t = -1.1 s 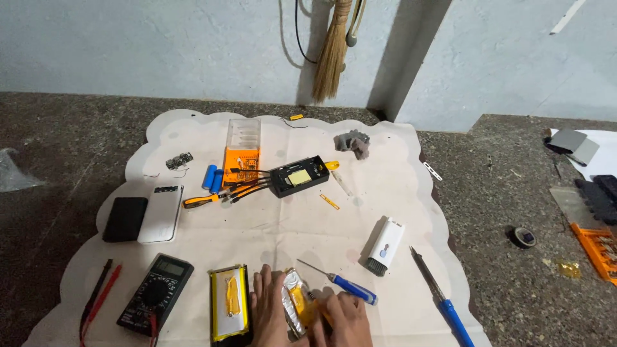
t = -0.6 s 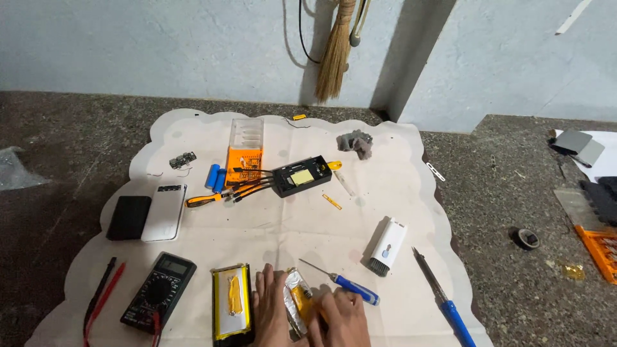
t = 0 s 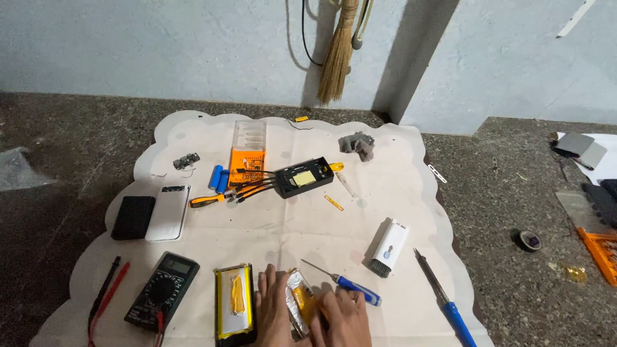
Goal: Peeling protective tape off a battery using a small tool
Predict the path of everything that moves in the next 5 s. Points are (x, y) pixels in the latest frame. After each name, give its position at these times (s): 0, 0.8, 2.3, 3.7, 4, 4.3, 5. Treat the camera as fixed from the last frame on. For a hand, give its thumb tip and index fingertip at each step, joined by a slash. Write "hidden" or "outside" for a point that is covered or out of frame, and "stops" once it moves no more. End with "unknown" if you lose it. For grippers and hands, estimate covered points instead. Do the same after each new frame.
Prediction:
small orange and black screwdriver: (324, 313) hidden (321, 307) (315, 302) (314, 297) (313, 301) (323, 297)
left hand: (316, 330)/(286, 273) (314, 327)/(286, 273) (314, 331)/(287, 272) (316, 326)/(272, 270) (318, 329)/(274, 271) (282, 301)/(277, 271) (290, 298)/(287, 275)
right hand: (312, 310)/(317, 302) (305, 309)/(314, 303) (312, 310)/(316, 297) (301, 306)/(308, 290) (302, 300)/(307, 283) (301, 300)/(310, 277) (313, 300)/(317, 289)

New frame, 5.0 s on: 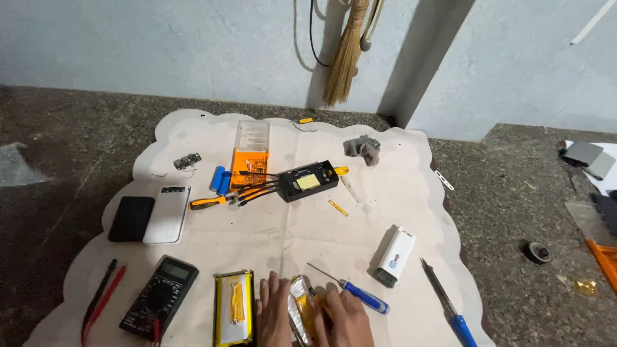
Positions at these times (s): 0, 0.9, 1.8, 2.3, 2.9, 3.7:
silver foil battery with yellow tape: (302, 309) (300, 312) (302, 313) (302, 314) (307, 315) (318, 332)
small orange and black screwdriver: (326, 308) (320, 309) (330, 315) (325, 316) (354, 316) (362, 311)
left hand: (291, 308)/(288, 283) (290, 311)/(289, 281) (322, 340)/(287, 281) (319, 346)/(289, 281) outside/(292, 281) outside/(303, 284)
right hand: (316, 312)/(321, 301) (305, 313)/(313, 307) (316, 315)/(323, 314) (315, 314)/(322, 314) (344, 317)/(350, 290) (328, 313)/(341, 314)

